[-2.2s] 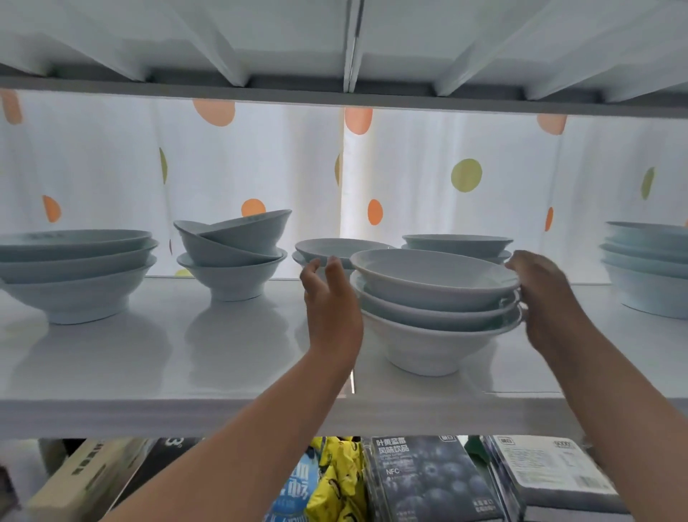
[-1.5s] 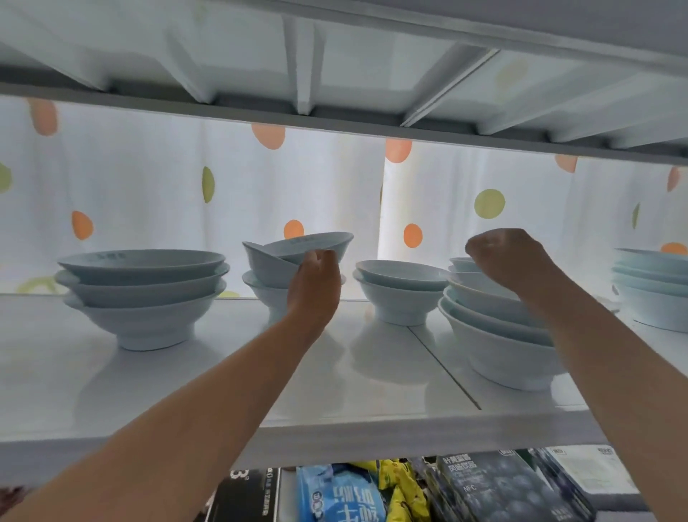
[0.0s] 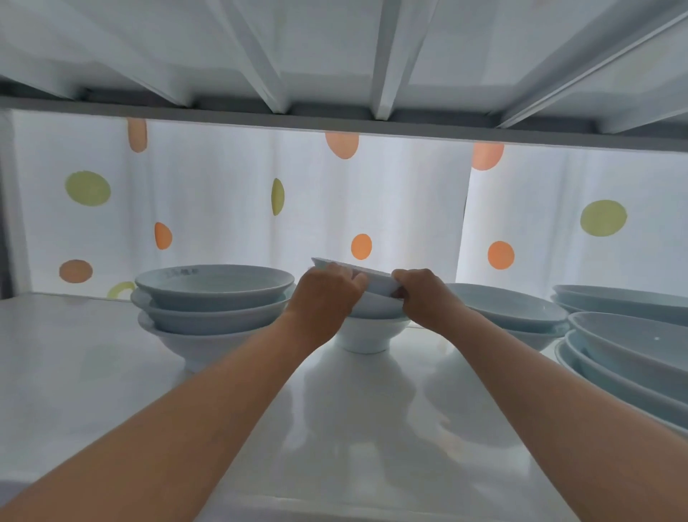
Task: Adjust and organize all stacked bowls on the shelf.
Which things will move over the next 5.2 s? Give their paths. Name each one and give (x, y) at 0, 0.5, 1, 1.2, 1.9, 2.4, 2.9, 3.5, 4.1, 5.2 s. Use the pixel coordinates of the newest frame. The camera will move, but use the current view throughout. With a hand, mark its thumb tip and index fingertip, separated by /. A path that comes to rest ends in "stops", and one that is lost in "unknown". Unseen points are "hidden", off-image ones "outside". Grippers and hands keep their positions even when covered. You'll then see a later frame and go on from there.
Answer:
stack of three white bowls: (632, 366) (632, 366) (632, 366) (632, 366) (632, 366) outside outside outside outside outside
left hand: (321, 323)/(338, 303) (341, 300)/(344, 294) (351, 329)/(348, 332) (339, 320)/(338, 323) (493, 346)/(460, 321) outside/(588, 315) outside outside outside (653, 339)/(662, 367)
right hand: (413, 293)/(405, 297) (409, 297)/(393, 295) (395, 324)/(389, 274) (402, 331)/(395, 278) (482, 338)/(471, 292) outside outside outside outside outside

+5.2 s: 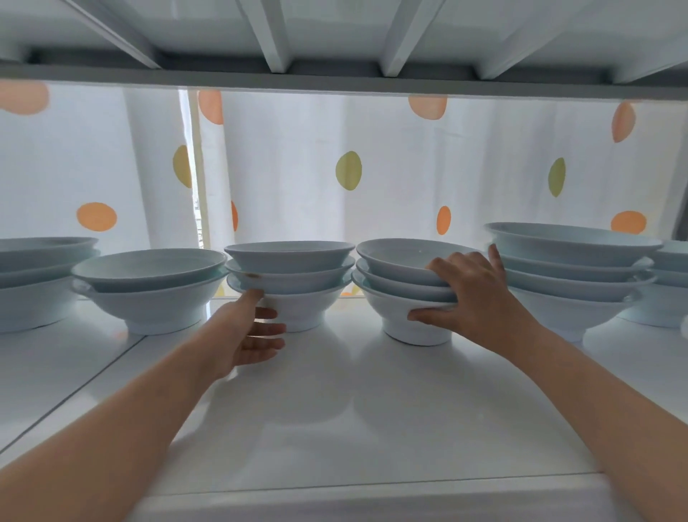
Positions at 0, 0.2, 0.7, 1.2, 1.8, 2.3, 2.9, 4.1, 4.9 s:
stack of three white bowls: (38, 282) (38, 282) (38, 282) (38, 282) (38, 282) (38, 282) (38, 282) (30, 282) (54, 279)
stack of two white bowls: (153, 290) (153, 290) (153, 290) (153, 290) (153, 290) (153, 290) (149, 290) (132, 288) (132, 288)
stack of three white bowls: (417, 291) (416, 288) (412, 283) (411, 280) (398, 282) (398, 282) (398, 282) (398, 282) hidden
left hand: (265, 289)/(278, 316) (253, 280)/(264, 307) (239, 275)/(261, 303) (234, 281)/(255, 306) (210, 294)/(225, 324) (67, 276)/(89, 315) (75, 267)/(86, 271) outside/(19, 286) outside
right hand: (410, 312)/(430, 278) (407, 310)/(429, 278) (400, 299)/(423, 273) (395, 296)/(424, 278) (372, 281)/(391, 250) (211, 285)/(238, 260) (118, 302)/(155, 270) (73, 302)/(116, 258) outside/(16, 236)

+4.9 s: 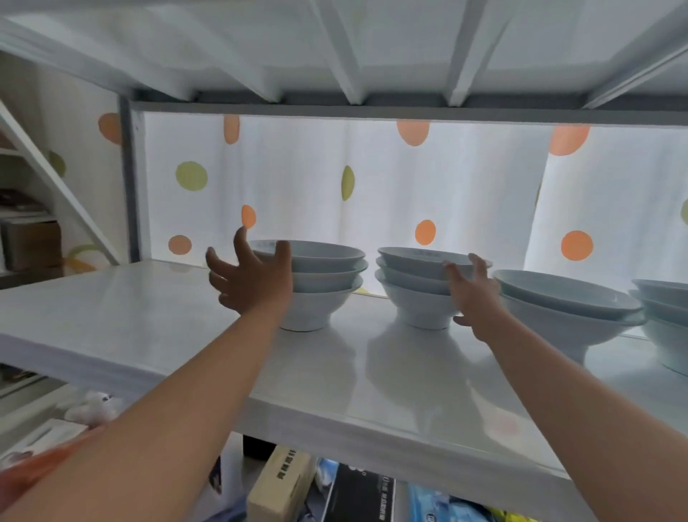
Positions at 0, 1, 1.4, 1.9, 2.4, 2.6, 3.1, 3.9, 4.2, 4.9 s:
stack of three white bowls: (305, 284) (306, 273) (308, 271) (304, 273) (310, 273) (308, 272) (309, 273) (302, 271) stops
stack of three white bowls: (428, 286) (407, 282) (407, 282) (412, 284) (416, 284) stops
left hand: (279, 242)/(244, 229) (276, 235)/(256, 231) (278, 236)/(256, 232) (258, 244)/(277, 249) (260, 246)/(280, 251) (252, 251)/(274, 253) (261, 268)/(271, 260) (253, 242)/(250, 232) (350, 244)/(352, 234) (445, 299)/(431, 282)
right hand: (445, 259)/(468, 253) (432, 259)/(441, 263) (429, 258)/(436, 265) (454, 290)/(451, 291) (457, 292)/(453, 288) (458, 295)/(456, 291) (464, 299)/(461, 292) (467, 288)/(463, 289) (473, 285)/(478, 284) (549, 315)/(549, 305)

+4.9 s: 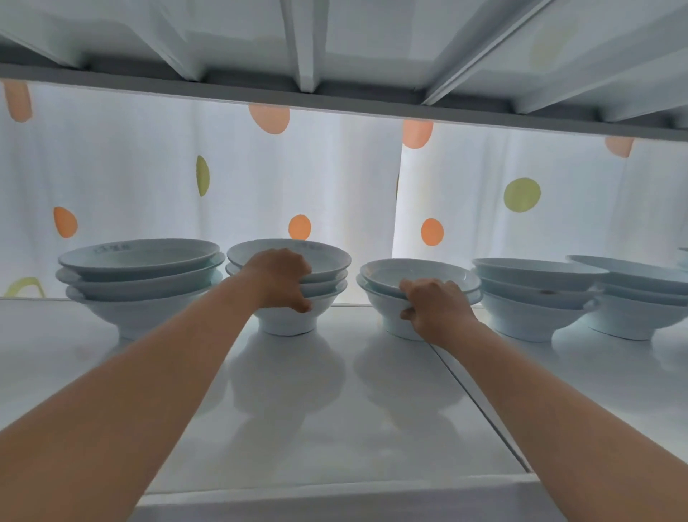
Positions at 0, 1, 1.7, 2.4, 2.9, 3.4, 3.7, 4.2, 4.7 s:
stack of two white bowls: (415, 297) (411, 297) (390, 295) stops
chipped stack of three white bowls: (535, 297) (535, 297) (518, 298) (499, 295) (505, 294) (469, 284) stops
stack of three white bowls: (636, 296) (636, 296) (636, 296) (636, 296) (617, 297) (618, 297) (613, 296) (625, 298) (622, 299)
left hand: (310, 302)/(292, 287) (357, 272)/(346, 250) (521, 288)/(507, 261) (547, 312)/(536, 276) (578, 295)/(545, 273) (674, 301)/(654, 266) (667, 309)/(649, 284) outside/(684, 285) outside/(687, 279)
right hand: (406, 305)/(406, 295) (406, 293)/(417, 287) (536, 276)/(534, 257) (566, 291)/(555, 276) (642, 287)/(639, 265) (676, 301)/(666, 287) (677, 310)/(663, 288) outside outside

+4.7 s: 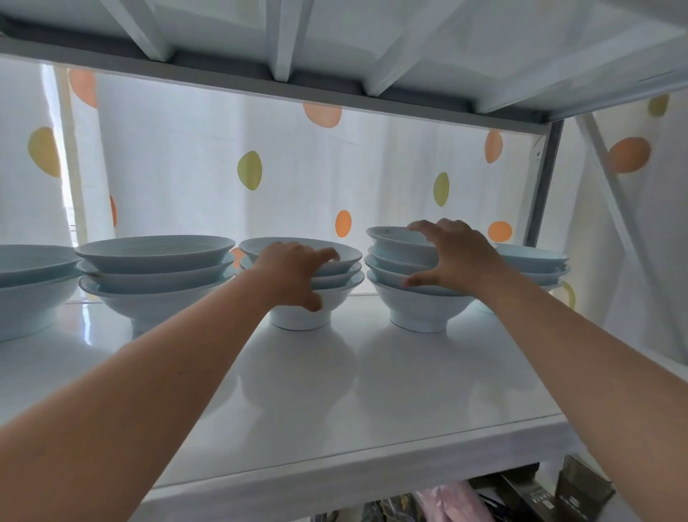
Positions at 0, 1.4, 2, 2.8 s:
stack of three white bowls: (532, 271) (532, 271) (516, 278) (529, 283)
left hand: (325, 301)/(335, 258) (509, 316)/(503, 302) (530, 291)/(491, 276) (506, 307)/(506, 290)
right hand: (399, 287)/(408, 229) (581, 270)/(610, 266) (554, 275)/(545, 278) (574, 286)/(555, 280)

